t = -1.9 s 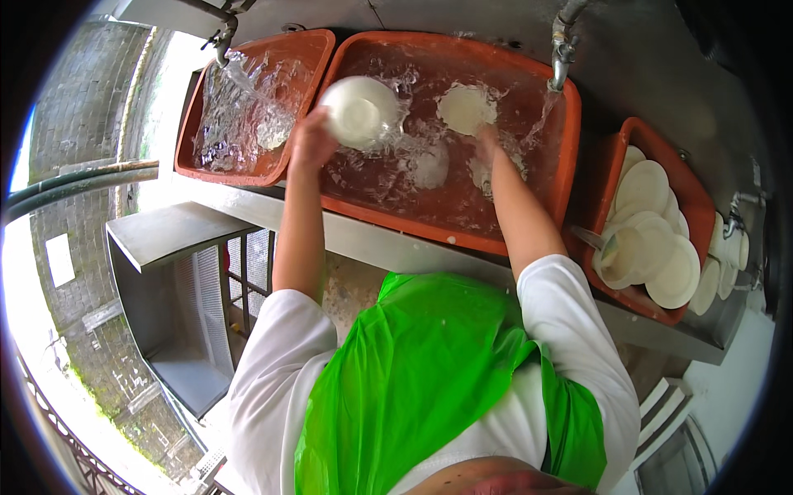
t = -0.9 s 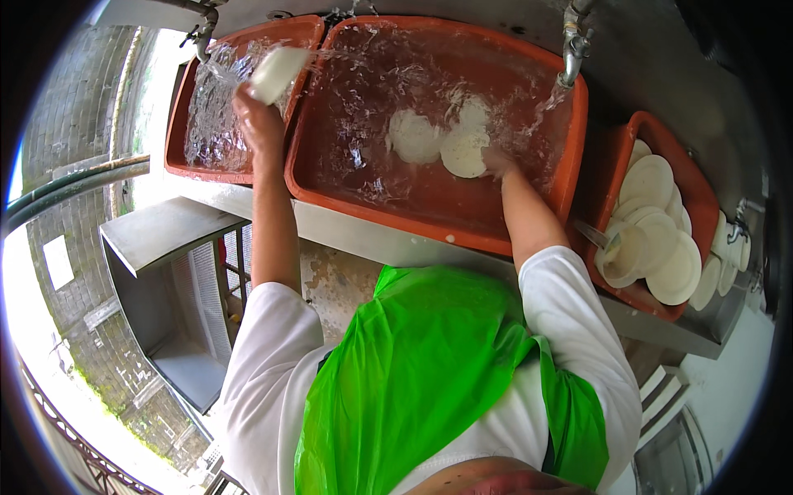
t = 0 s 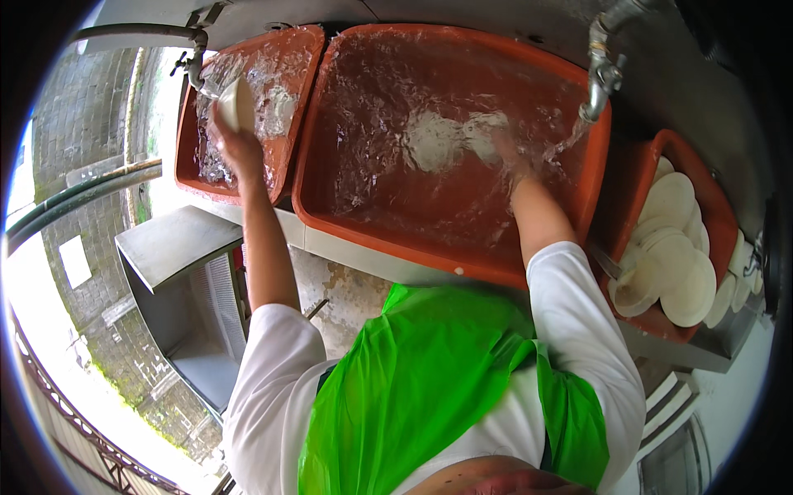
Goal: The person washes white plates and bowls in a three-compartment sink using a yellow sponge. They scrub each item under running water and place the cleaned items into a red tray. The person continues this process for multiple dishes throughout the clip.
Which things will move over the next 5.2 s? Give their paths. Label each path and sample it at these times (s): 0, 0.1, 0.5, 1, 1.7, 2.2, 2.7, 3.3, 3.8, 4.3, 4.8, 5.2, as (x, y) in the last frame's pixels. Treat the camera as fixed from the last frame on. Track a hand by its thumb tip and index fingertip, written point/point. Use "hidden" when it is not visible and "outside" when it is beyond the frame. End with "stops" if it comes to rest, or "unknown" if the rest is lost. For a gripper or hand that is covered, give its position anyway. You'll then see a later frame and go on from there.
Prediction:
small white bowl: (235, 105) (225, 134) (263, 145) (263, 145) (263, 145) hidden hidden hidden hidden hidden hidden hidden
small white bowl: (486, 134) (478, 127) (416, 131) (380, 135) (336, 80) (265, 143) (265, 143) hidden hidden hidden hidden hidden
small white bowl: hidden hidden hidden hidden (395, 151) (403, 151) (430, 143) (441, 104) (280, 59) stops
small white bowl: hidden hidden hidden hidden hidden hidden hidden hidden (414, 160) (437, 190) (287, 93) (255, 157)
small white bowl: hidden hidden hidden hidden hidden hidden (418, 188) (418, 188) (418, 188) (432, 162) (453, 125) (428, 146)
left hand: (244, 116)/(219, 101) (228, 135)/(202, 127) (396, 115)/(400, 101) (395, 135)/(388, 116) (308, 76)/(317, 69) (326, 129)/(336, 127) (418, 133)/(407, 129) (412, 98)/(410, 88) (407, 145)/(405, 105) (419, 163)/(419, 152) (271, 117)/(263, 83) (413, 125)/(416, 105)
right hand: (480, 125)/(489, 116) (468, 125)/(477, 113) (420, 141)/(433, 118) (407, 134)/(403, 128) (396, 120)/(407, 119) (411, 144)/(407, 117) (432, 120)/(433, 111) (471, 125)/(472, 107) (431, 160)/(434, 158) (449, 170)/(445, 158) (474, 133)/(468, 106) (443, 142)/(413, 116)

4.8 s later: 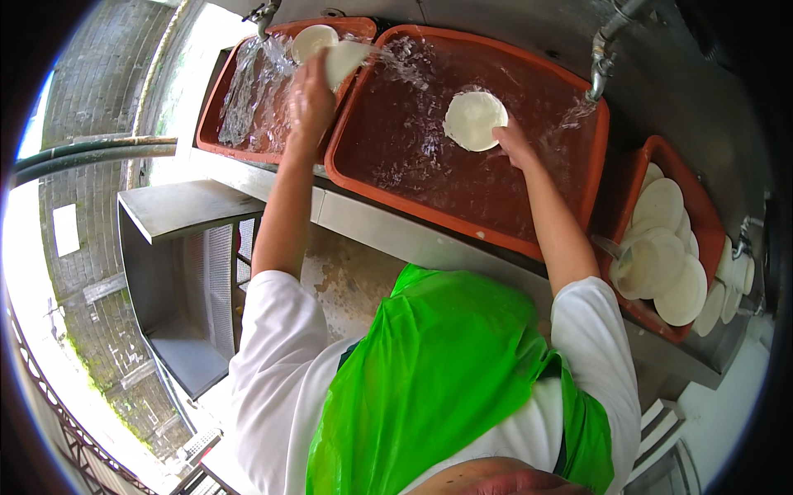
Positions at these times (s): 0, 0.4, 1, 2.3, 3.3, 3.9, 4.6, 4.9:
yellow sponge: (624, 264) (624, 264) (624, 264) (631, 252) (698, 299) (702, 300) (706, 301) (698, 285)
small white bowl: (346, 62) (300, 115) hidden hidden hidden hidden hidden hidden
small white bowl: (476, 120) (455, 133) (361, 78) hidden hidden hidden hidden hidden
white plate: (682, 291) (682, 291) (682, 291) (685, 284) (700, 303) (698, 296) (643, 283) (610, 276)
white plate: (657, 260) (657, 260) (657, 260) (657, 260) (657, 260) (657, 260) (676, 301) (679, 309)
left hand: (324, 81)/(327, 48) (442, 116)/(446, 100) (420, 100)/(419, 85) (629, 237)/(619, 223) (692, 291)/(690, 268) (667, 280)/(663, 269) (689, 294)/(696, 278) (684, 283)/(692, 260)
right hand: (493, 130)/(489, 108) (469, 130)/(447, 103) (652, 309)/(653, 299) (688, 305)/(686, 288) (699, 308)/(699, 277) (691, 251)/(673, 240) (684, 312)/(685, 285) (680, 323)/(685, 288)

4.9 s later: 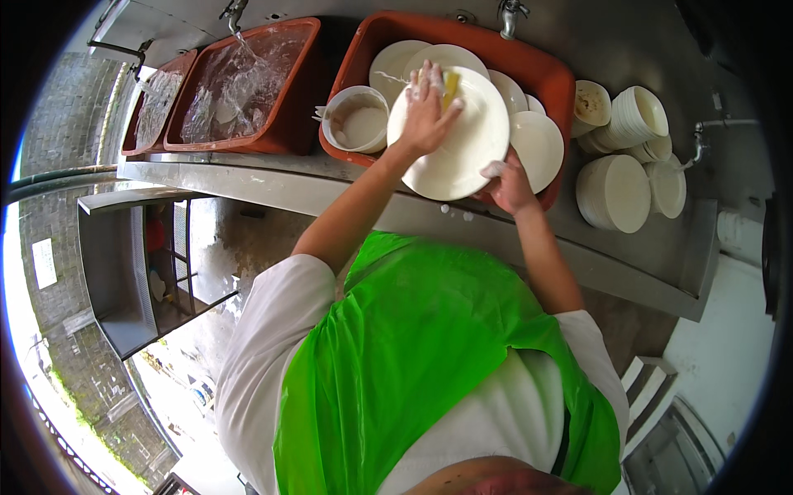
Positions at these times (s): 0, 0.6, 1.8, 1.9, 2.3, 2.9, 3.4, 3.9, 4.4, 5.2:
yellow sponge: (449, 87) (483, 125) (471, 119) (469, 93) (398, 78) (367, 96) (344, 110) (409, 111) (519, 95) (445, 77)
white plate: (449, 134) (431, 134) (224, 80) (224, 80) (224, 80) hidden hidden hidden hidden hidden
white plate: (533, 151) (533, 151) (510, 134) (466, 129) (445, 143) (322, 72) (242, 73) hidden hidden hidden
white plate: hidden hidden (427, 120) (430, 122) (442, 127) (453, 133) (468, 138) (459, 132) (503, 137) (454, 147)
white plate: hidden hidden hidden hidden hidden hidden hidden hidden (420, 121) (441, 130)
left hand: (461, 112)/(451, 80) (480, 148)/(492, 126) (467, 138)/(478, 110) (488, 118)/(471, 77) (422, 87)/(408, 72) (289, 97)/(293, 90) (335, 95)/(350, 92) (402, 93)/(417, 94) (526, 122)/(521, 96) (481, 106)/(458, 88)
right hand: (491, 166)/(488, 126) (485, 150)/(474, 123) (542, 179)/(546, 139) (489, 168)/(496, 131) (504, 166)/(488, 129) (478, 123)/(496, 110) (502, 139)/(516, 129) (482, 152)/(473, 135) (528, 183)/(519, 163) (493, 182)/(484, 148)

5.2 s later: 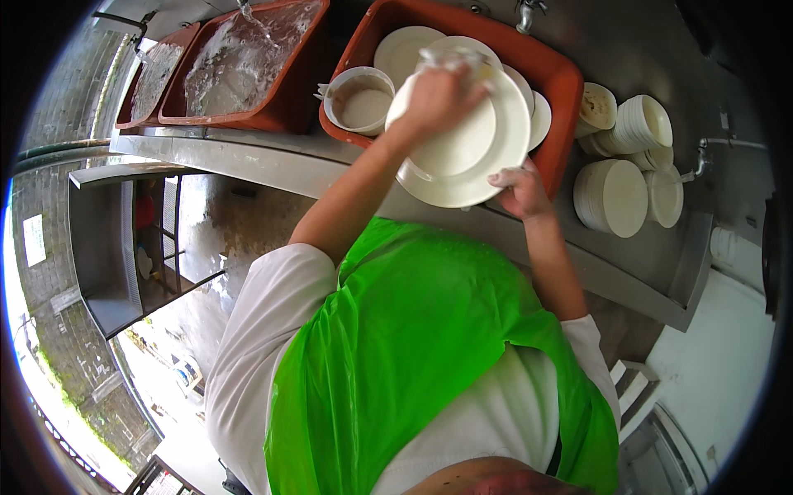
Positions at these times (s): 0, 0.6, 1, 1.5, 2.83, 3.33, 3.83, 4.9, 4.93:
yellow sponge: (456, 62) (282, 121) (344, 87) (545, 67) (455, 16) (515, 94) hidden (492, 96) (515, 101)
white plate: (458, 134) (286, 65) (253, 45) hidden hidden hidden hidden hidden hidden
white plate: (444, 117) (453, 122) (443, 126) (519, 110) (478, 86) (453, 104) (317, 35) hidden hidden
white plate with green leaf pattern: hidden hidden hidden hidden hidden hidden (478, 149) (498, 150) (483, 138)
left hand: (490, 95)/(467, 75) (253, 97)/(257, 91) (328, 72)/(345, 66) (547, 103)/(550, 67) (487, 44)/(478, 24) (494, 130)/(511, 98) (285, 50)/(290, 46) (498, 142)/(504, 116) (507, 155)/(514, 126)
right hand: (496, 173)/(489, 138) (487, 121)/(499, 108) (469, 141)/(457, 123) (551, 161)/(550, 128) (527, 107)/(516, 91) (522, 113)/(496, 105) (500, 127)/(511, 136) (530, 198)/(526, 171) (531, 191)/(526, 163)

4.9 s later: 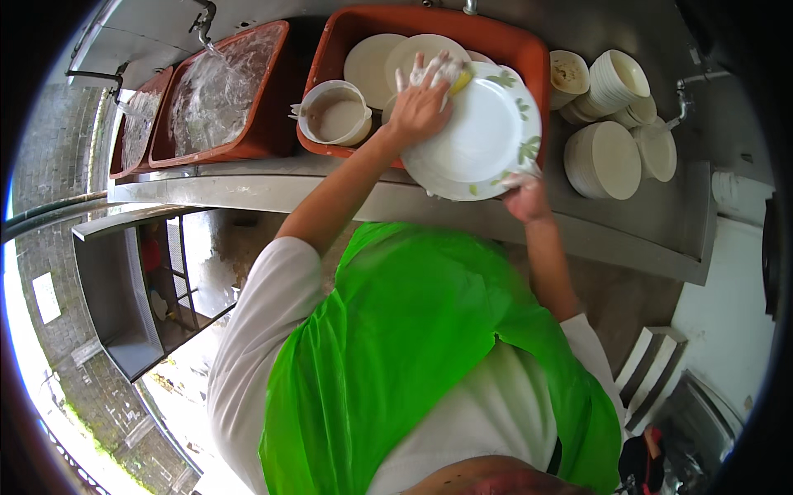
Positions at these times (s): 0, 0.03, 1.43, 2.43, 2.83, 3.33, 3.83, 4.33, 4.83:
yellow sponge: (455, 80) (477, 80) (249, 139) (348, 72) (448, 101) (395, 59) (415, 61) (364, 75) (321, 92)
white plate with green leaf pattern: (471, 131) (455, 123) (235, 94) hidden hidden hidden hidden hidden hidden
white plate: hidden hidden (426, 119) (476, 87) (473, 113) (433, 120) (432, 111) (262, 75) hidden
white plate: hidden hidden hidden (353, 139) (353, 139) (398, 129) (423, 124) (438, 122) (453, 84)
left hand: (469, 124)/(472, 98) (480, 133)/(482, 105) (224, 126)/(230, 119) (350, 85)/(347, 65) (462, 130)/(467, 104) (431, 80)/(418, 63) (448, 105)/(434, 69) (233, 109)/(233, 105) (306, 79)/(318, 69)
right hand: (513, 172)/(504, 146) (511, 165)/(501, 139) (443, 103)/(441, 83) (521, 84)/(507, 80) (546, 124)/(518, 107) (531, 111)/(506, 94) (514, 100)/(482, 88) (440, 86)/(447, 85) (475, 86)/(470, 79)

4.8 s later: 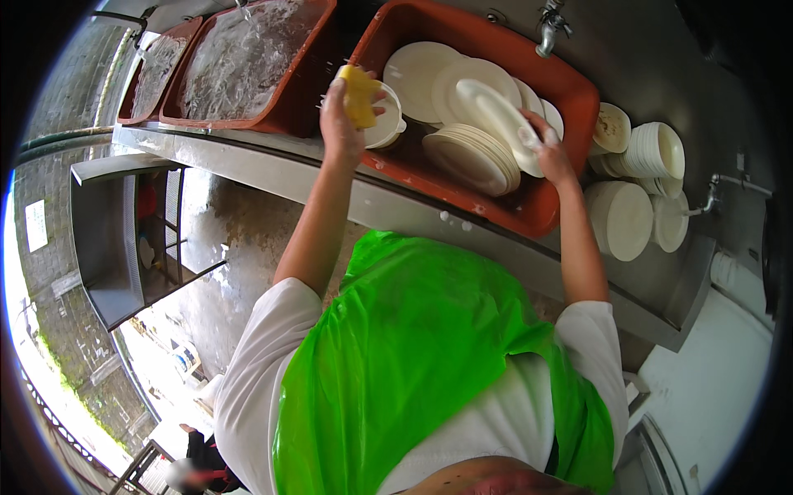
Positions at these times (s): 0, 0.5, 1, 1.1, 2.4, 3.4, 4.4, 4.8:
yellow sponge: (358, 97) (490, 122) (445, 82) (467, 75) (330, 79) (504, 196) (498, 149) (285, 110)
white plate: (502, 126) (527, 171) (475, 151) (467, 146) (200, 89) hidden hidden hidden
white plate: (466, 162) hidden hidden hidden (473, 169) (510, 168) (486, 113) (242, 76)
left hand: (345, 79)/(360, 68) (490, 158)/(508, 131) (472, 108)/(459, 86) (484, 102)/(473, 70) (321, 62)/(332, 54) (493, 212)/(515, 187) (494, 176)/(509, 140) (271, 96)/(280, 88)
right hand: (521, 129)/(517, 117) (577, 201)/(558, 164) (555, 176)/(533, 154) (531, 183)/(511, 156) (481, 162)/(490, 154) (586, 176)/(554, 157) (561, 114)/(520, 96) (457, 185)/(472, 169)

